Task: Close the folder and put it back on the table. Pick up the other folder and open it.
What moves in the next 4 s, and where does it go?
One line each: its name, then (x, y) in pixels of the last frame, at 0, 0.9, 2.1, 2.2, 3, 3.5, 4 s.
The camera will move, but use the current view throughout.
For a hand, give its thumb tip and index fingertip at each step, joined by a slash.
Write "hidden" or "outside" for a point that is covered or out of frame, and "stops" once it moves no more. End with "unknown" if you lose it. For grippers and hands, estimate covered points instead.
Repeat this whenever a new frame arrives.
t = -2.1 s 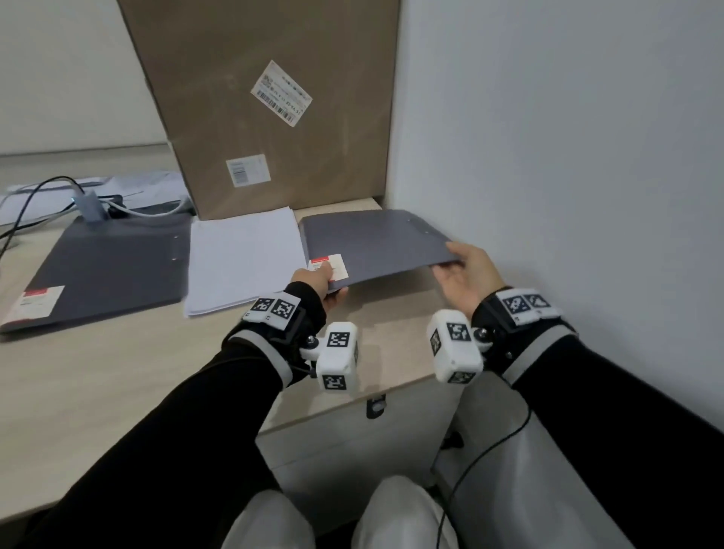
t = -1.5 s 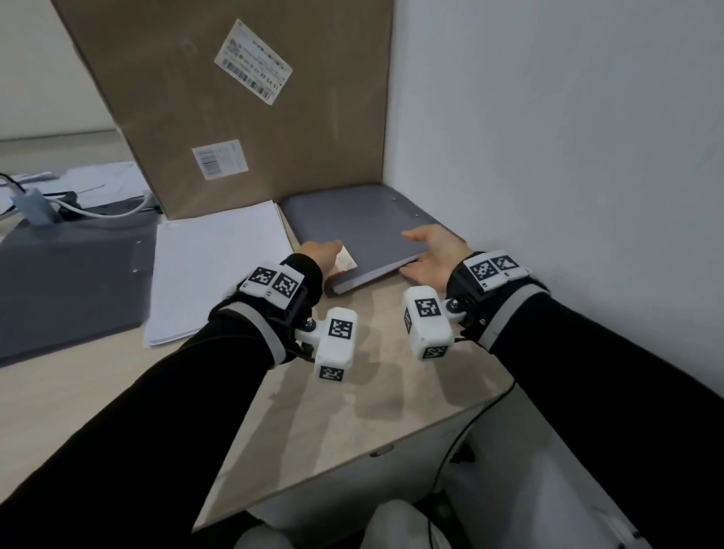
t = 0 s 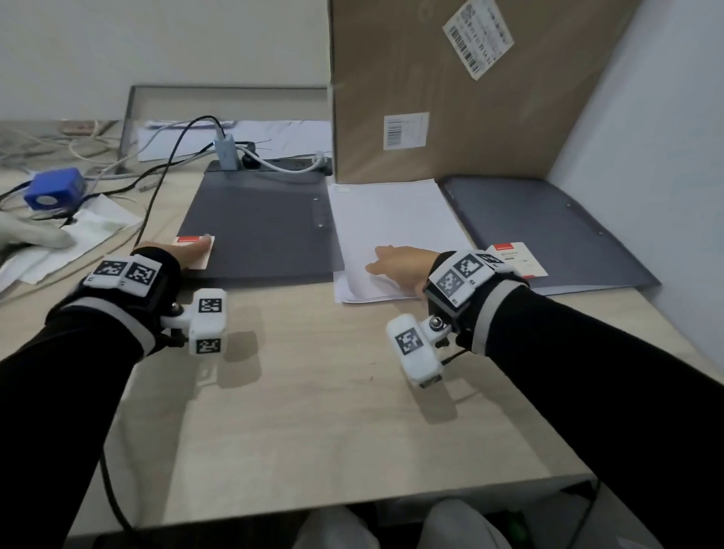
gray folder: (260, 226) (360, 210) (535, 426) (507, 418) (519, 401) (541, 425) (537, 428)
left hand: (216, 235)/(184, 266) (245, 238)/(266, 266) outside/(685, 297) (701, 269)/(660, 312) (301, 461)/(312, 459) (368, 470)/(338, 420) (341, 517)/(339, 405)
right hand: (372, 265)/(386, 251) (436, 261)/(432, 239) outside/(631, 248) (600, 340)/(540, 243) (614, 488)/(606, 404) (533, 454)/(526, 365) (481, 483)/(475, 376)

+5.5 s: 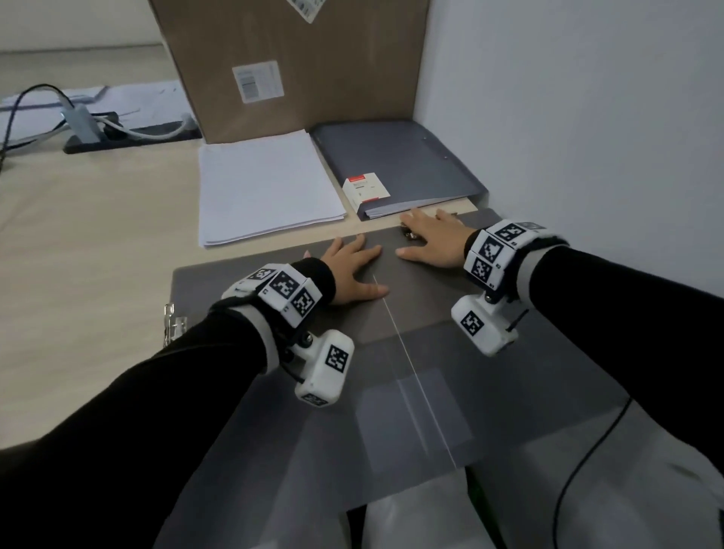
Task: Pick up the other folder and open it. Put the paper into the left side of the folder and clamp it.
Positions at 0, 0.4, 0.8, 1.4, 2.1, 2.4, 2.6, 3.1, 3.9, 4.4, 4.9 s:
white paper stack with corner mark: (267, 186) (267, 186) (267, 186) (267, 186) (267, 186) (263, 181) (263, 180) (256, 167) (268, 119) (286, 176) (273, 168)
left hand: (388, 290)/(380, 245) (387, 290)/(380, 246) (382, 295)/(378, 249) (270, 209)/(267, 198) (231, 212)/(206, 208) (220, 184)/(202, 181) (222, 173)/(202, 174) (203, 191)/(204, 196) (170, 159)/(186, 131) (239, 239)/(236, 231) (203, 224)/(211, 195)
right hand: (394, 250)/(403, 215) (398, 253)/(398, 225) (474, 223)/(477, 223) (351, 202)/(356, 183) (306, 224)/(323, 202) (303, 219)/(326, 202) (301, 215)/(328, 204) (304, 198)/(329, 195) (340, 177)/(330, 159) (327, 254)/(326, 224) (337, 168)/(340, 148)

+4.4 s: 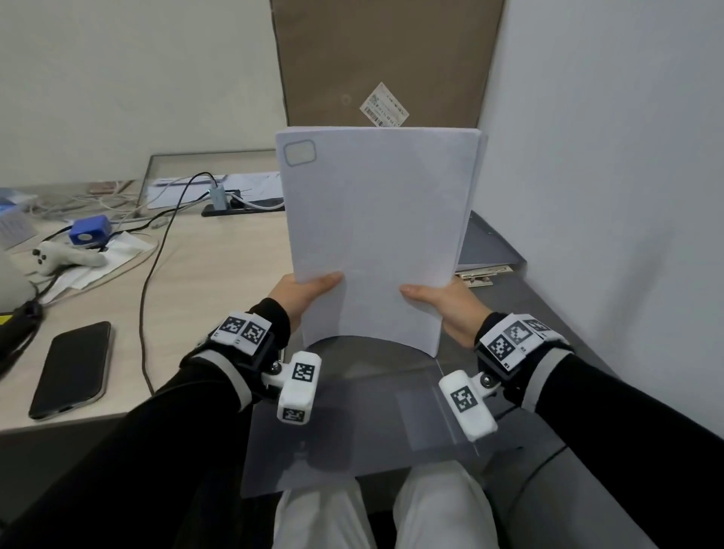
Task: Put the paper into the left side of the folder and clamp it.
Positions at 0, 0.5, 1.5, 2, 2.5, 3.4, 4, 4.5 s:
white paper stack with corner mark: (376, 238) (374, 232) (375, 230) (376, 329) (353, 344) (343, 359) (345, 363) (348, 375)
left hand: (342, 276)/(339, 271) (336, 261)/(332, 246) (338, 236)/(334, 242) (269, 308)/(277, 311) (272, 338)/(279, 321) (279, 342)/(280, 316) (305, 365)/(298, 333) (303, 364)/(297, 332)
right hand: (401, 292)/(400, 272) (419, 233)/(420, 221) (412, 280)/(410, 270) (412, 348)/(424, 342) (396, 368)/(403, 356) (384, 375)/(394, 362) (387, 371)/(396, 359) (354, 373)/(366, 298)

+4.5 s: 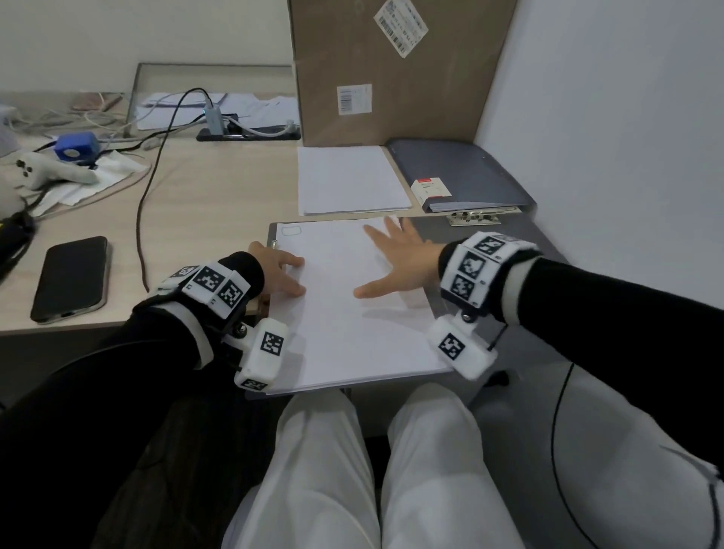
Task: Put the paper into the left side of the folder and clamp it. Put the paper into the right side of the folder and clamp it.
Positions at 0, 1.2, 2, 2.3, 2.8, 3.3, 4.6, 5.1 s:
white paper stack with corner mark: (348, 303) (286, 299) stops
plain white paper sheets: (350, 178) (350, 178) (350, 178) (350, 178) (352, 160) (341, 93) (560, 230) (490, 267)
left hand: (305, 287)/(299, 258) (286, 298)/(277, 247) (297, 219)/(282, 216) (314, 191)/(293, 191) (323, 172)/(311, 186) (287, 152)/(289, 138) (450, 274)/(444, 253) (405, 297)/(412, 271)
right hand: (357, 295)/(371, 225) (330, 319)/(336, 252) (388, 210)/(393, 200) (394, 197)/(403, 179) (387, 201)/(392, 211) (394, 137)/(408, 142) (604, 248)/(602, 259) (531, 281)/(532, 284)

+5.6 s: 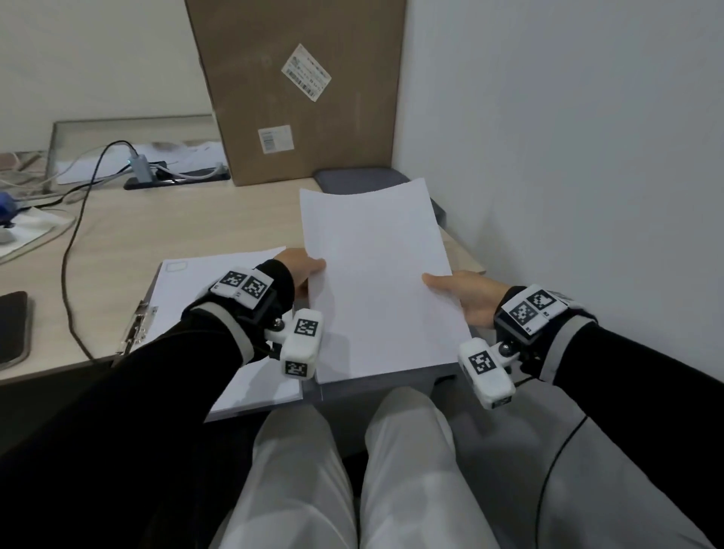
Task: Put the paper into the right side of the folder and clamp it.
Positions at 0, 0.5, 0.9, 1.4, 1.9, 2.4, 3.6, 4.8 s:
plain white paper sheets: (379, 281) (399, 322) (398, 314) stops
left hand: (324, 262)/(325, 262) (329, 276)/(325, 270) (334, 264)/(319, 259) (329, 273)/(311, 253) (332, 269)/(312, 254) (411, 369)/(404, 299) (377, 246)/(373, 233) (332, 237)/(336, 237)
right hand: (424, 281)/(415, 291) (456, 300)/(460, 298) (454, 291)/(454, 290) (450, 287)/(453, 285) (450, 277)/(454, 284) (464, 306)/(460, 323) (398, 264)/(413, 232) (396, 272)/(408, 240)

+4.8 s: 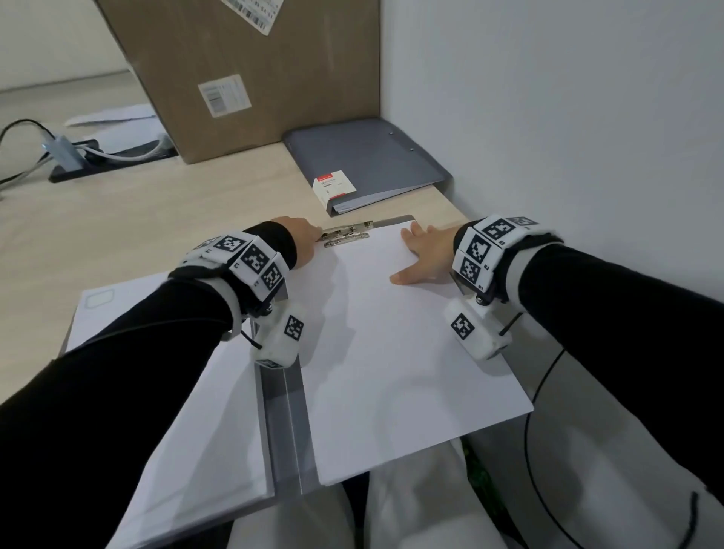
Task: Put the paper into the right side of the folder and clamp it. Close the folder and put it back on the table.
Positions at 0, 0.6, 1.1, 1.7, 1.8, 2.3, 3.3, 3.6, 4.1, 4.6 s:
gray folder: (277, 360) (277, 360) (277, 360) (277, 360) (277, 360) (270, 377) (326, 299) (320, 279) (300, 296) (368, 199)
white paper stack with corner mark: (181, 391) (181, 391) (181, 391) (181, 391) (181, 391) (181, 391) (224, 355) (196, 302) (237, 252) hidden
plain white paper sheets: (396, 345) (396, 345) (396, 345) (396, 345) (396, 345) (388, 315) (427, 249) (425, 229) (391, 235) hidden
left hand: (303, 236)/(312, 231) (299, 238)/(314, 219) (296, 254)/(306, 231) (310, 293)/(321, 257) (318, 317)/(327, 276) (330, 357)/(332, 297) (154, 319)/(89, 317) (102, 239)/(77, 213) (202, 147)/(224, 161) (379, 157)/(398, 179)
right hand: (392, 276)/(406, 226) (398, 273)/(410, 226) (398, 274)/(409, 225) (437, 278)/(452, 250) (446, 292)/(470, 291) (458, 309)/(453, 273) (502, 250)/(492, 204) (498, 230)/(496, 186) (436, 187)/(428, 160) (397, 98)/(352, 175)

